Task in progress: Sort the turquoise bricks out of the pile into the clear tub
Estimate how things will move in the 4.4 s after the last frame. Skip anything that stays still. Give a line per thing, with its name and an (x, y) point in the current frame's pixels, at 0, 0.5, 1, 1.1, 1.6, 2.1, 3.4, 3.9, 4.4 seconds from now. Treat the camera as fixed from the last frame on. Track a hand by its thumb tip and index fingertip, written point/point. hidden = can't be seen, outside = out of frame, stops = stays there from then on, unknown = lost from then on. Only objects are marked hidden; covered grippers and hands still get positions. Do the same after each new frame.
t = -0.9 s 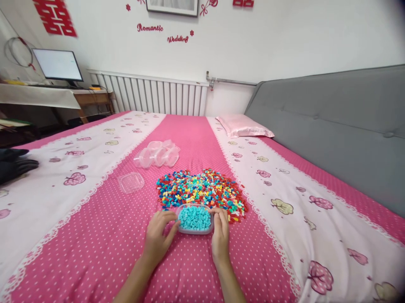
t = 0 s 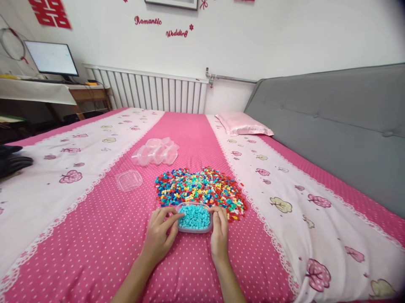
left hand: (175, 220)/(184, 215) (170, 222)/(180, 220) (170, 222)/(178, 220) (170, 223)/(178, 223) (172, 222)/(177, 224) (169, 221)/(177, 215) (177, 186)/(179, 185) (183, 188)/(184, 188) (174, 191)/(175, 189)

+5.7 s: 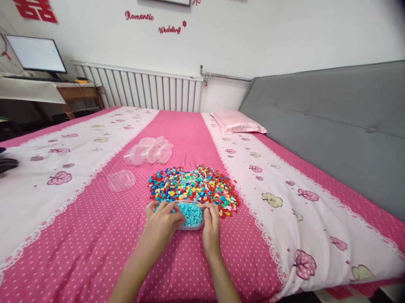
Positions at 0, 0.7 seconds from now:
left hand: (182, 218)/(185, 225) (173, 202)/(177, 203)

